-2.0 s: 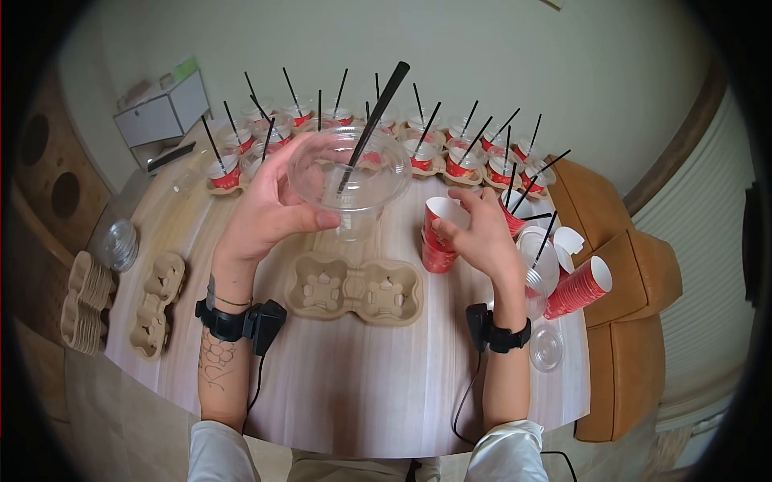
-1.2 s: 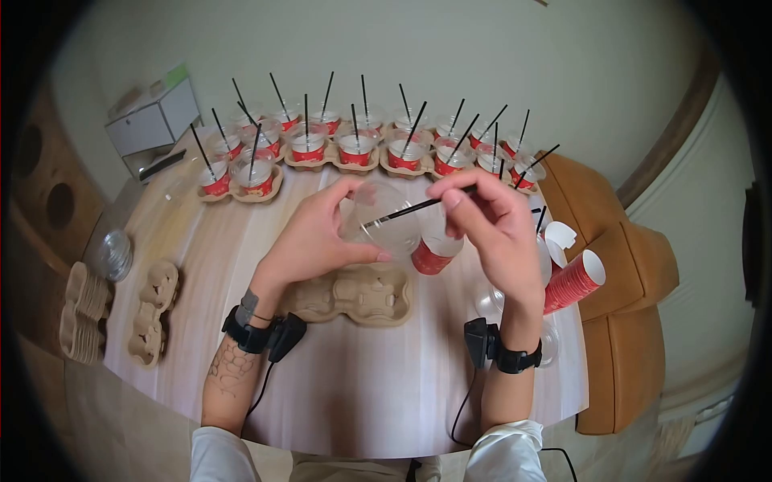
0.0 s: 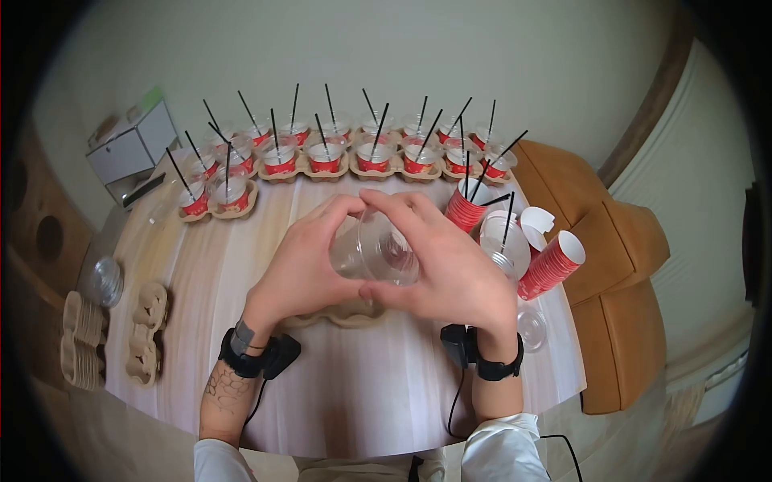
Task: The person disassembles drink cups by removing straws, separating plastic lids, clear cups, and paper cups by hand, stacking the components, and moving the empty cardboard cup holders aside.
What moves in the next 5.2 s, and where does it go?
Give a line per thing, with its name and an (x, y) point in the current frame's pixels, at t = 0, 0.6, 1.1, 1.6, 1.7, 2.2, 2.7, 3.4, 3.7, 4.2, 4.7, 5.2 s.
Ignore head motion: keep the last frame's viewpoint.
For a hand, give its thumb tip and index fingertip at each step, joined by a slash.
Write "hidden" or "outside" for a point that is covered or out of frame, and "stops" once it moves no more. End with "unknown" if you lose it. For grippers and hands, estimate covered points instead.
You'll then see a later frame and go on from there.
clear plastic lid: (388, 249) (554, 318) (528, 327) stops
clear plastic cup: (362, 249) (432, 265) (495, 260) (496, 269) stops
cardboard cup holder: (338, 312) (338, 312) (338, 312) (338, 312) (338, 312) (338, 312) (184, 253) (138, 336) stops
cardboard cup holder: (215, 212) (215, 212) (215, 212) (215, 212) (215, 212) (215, 212) (215, 212) (215, 212) (216, 208) (215, 227) (290, 322) (281, 343)
black straw: (228, 170) (228, 170) (228, 170) (228, 170) (228, 170) (228, 170) (228, 170) (228, 170) (231, 171) (243, 184) (345, 285) (340, 309)
clear plastic lid: (229, 187) (229, 187) (229, 187) (229, 187) (229, 187) (229, 187) (229, 187) (229, 187) (229, 186) (237, 200) (326, 296) (322, 320)
clear plastic cup: (230, 194) (230, 194) (230, 194) (230, 194) (230, 194) (230, 194) (230, 194) (230, 194) (232, 193) (239, 207) (329, 304) (322, 327)
red paper cup: (234, 204) (234, 204) (234, 204) (234, 204) (234, 204) (234, 204) (234, 204) (234, 204) (236, 204) (241, 219) hidden hidden
black straw: (180, 174) (180, 174) (180, 174) (180, 174) (180, 174) (180, 174) (180, 174) (180, 174) (181, 172) (179, 200) (189, 224) (209, 265)
clear plastic lid: (191, 193) (191, 193) (191, 193) (191, 193) (191, 193) (191, 193) (191, 193) (191, 193) (189, 194) (189, 220) (259, 315) hidden
clear plastic cup: (193, 199) (193, 199) (193, 199) (193, 199) (193, 199) (193, 199) (193, 199) (193, 199) (191, 200) (193, 229) (263, 327) hidden
red paper cup: (195, 206) (195, 206) (195, 206) (195, 206) (195, 206) (195, 206) (195, 206) (195, 206) (194, 208) (197, 238) hidden hidden
left hand: (374, 290)/(366, 212) (441, 320)/(449, 214) (506, 299)/(500, 222) (492, 314)/(507, 255) (471, 299)/(473, 251) (212, 219)/(206, 223) (201, 244)/(194, 238) (220, 312)/(209, 300) (160, 268)/(152, 253) (141, 269)/(136, 261) (243, 314)/(241, 292) (266, 328)/(272, 290)
right hand: (372, 291)/(374, 193) (530, 351)/(580, 297) (517, 359)/(541, 327) (521, 364)/(542, 330) (512, 377)/(527, 346) (363, 376)/(360, 356) (265, 278)/(254, 273) (166, 312)/(152, 304) (208, 254)/(202, 220) (232, 240)/(228, 229) (323, 351)/(304, 320) (334, 360)/(339, 289)

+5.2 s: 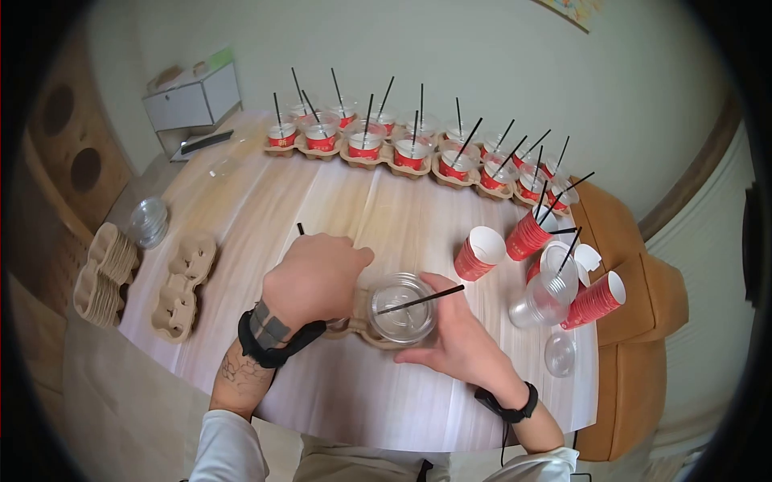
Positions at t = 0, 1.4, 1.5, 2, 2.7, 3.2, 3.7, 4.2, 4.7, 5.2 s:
cardboard cup holder: (357, 323) (397, 280) stops
black straw: (420, 300) (373, 97) (372, 98) (408, 131) (460, 237) (557, 226) stops
clear plastic lid: (402, 307) (367, 158) (366, 158) (389, 180) (439, 245) (432, 241) (465, 274) (499, 298) (578, 350) (564, 352)
clear plastic cup: (399, 315) (383, 191) (380, 188) (390, 207) (426, 247) (420, 243) (449, 276) (461, 294) (516, 270) (569, 286)
red paper cup: hidden (475, 227) (496, 218) (489, 243) (489, 250) stops
black straw: (300, 229) (321, 236) stops
left hand: (340, 305)/(353, 269) (395, 214)/(371, 106) (393, 211)/(368, 107) (401, 235)/(388, 132) (439, 284)/(433, 196) (428, 281)/(424, 193) (450, 313)/(458, 215) (447, 325)/(472, 234) (497, 310)/(523, 216) (559, 315)/(567, 253)
right hand: (402, 349)/(426, 281) (479, 239)/(498, 175) (502, 234)/(513, 186) (490, 247)/(497, 214) (527, 215)/(509, 208) (585, 209)/(592, 207) (448, 318)/(462, 233) (483, 337)/(474, 259) (571, 368)/(599, 340) (552, 376)/(574, 356)

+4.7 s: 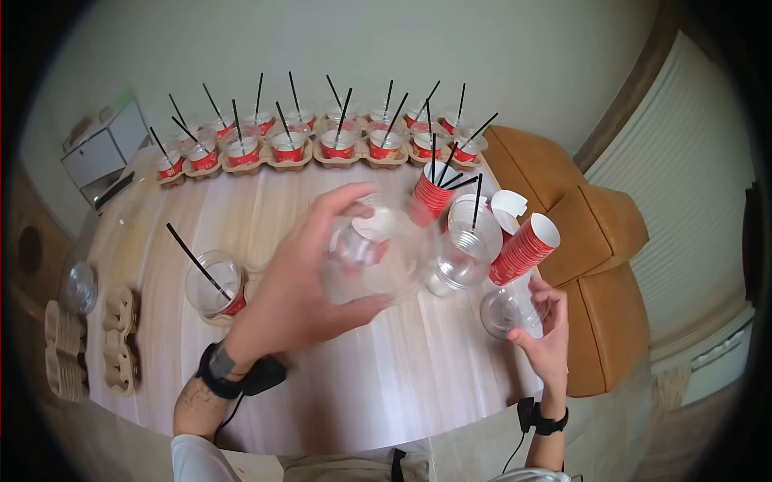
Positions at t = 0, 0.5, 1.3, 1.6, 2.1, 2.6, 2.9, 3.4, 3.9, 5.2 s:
cardboard cup holder: (245, 298) (245, 298) (245, 298) (251, 295) (257, 295) (265, 284) stops
clear plastic cup: (373, 249) (476, 244) (456, 256) stops
black straw: (198, 261) (198, 261) (198, 261) (203, 257) (226, 211) (248, 148) (259, 144) (213, 136) (225, 147) (460, 136)
clear plastic lid: (214, 282) (214, 282) (214, 282) (216, 277) (230, 241) (269, 191) (273, 171) (228, 159) (239, 180) (301, 225)
clear plastic cup: (220, 290) (220, 290) (220, 290) (223, 285) (232, 254) (275, 206) (286, 202) (242, 193) (251, 208) (290, 234)
red paper cup: (232, 305) (232, 305) (232, 305) (233, 301) (226, 282) (291, 231) (304, 240) (370, 194) (363, 206) (359, 222)
left hand: (371, 298)/(365, 185) (474, 280)/(464, 208) (199, 353)/(174, 326) (230, 313)/(203, 255) (254, 317)/(218, 265) (280, 246)/(268, 157) (272, 221)/(275, 151) (225, 205)/(223, 144) (238, 231)/(235, 157) (305, 266)/(280, 206)
right hand: (505, 336)/(536, 295) (497, 340)/(517, 313) (327, 368)/(317, 341) (231, 316)/(220, 245) (224, 280)/(227, 213) (265, 247)/(286, 126) (288, 255)/(312, 146) (376, 200)/(387, 162) (369, 207)/(379, 175) (496, 125)/(480, 126)

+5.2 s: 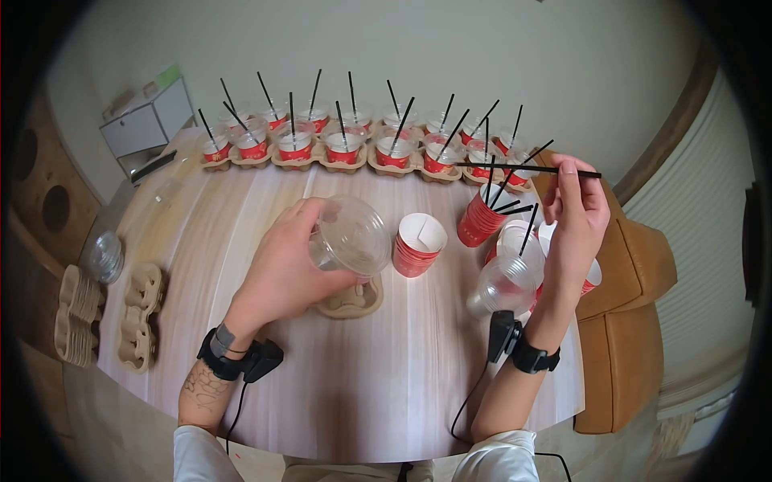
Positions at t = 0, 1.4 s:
clear plastic lid: (356, 234) (561, 347)
clear plastic cup: (341, 241) (462, 273)
left hand: (357, 277)/(337, 212) (494, 336)/(489, 218)
right hand: (566, 161)/(549, 159) (543, 377)/(586, 329)

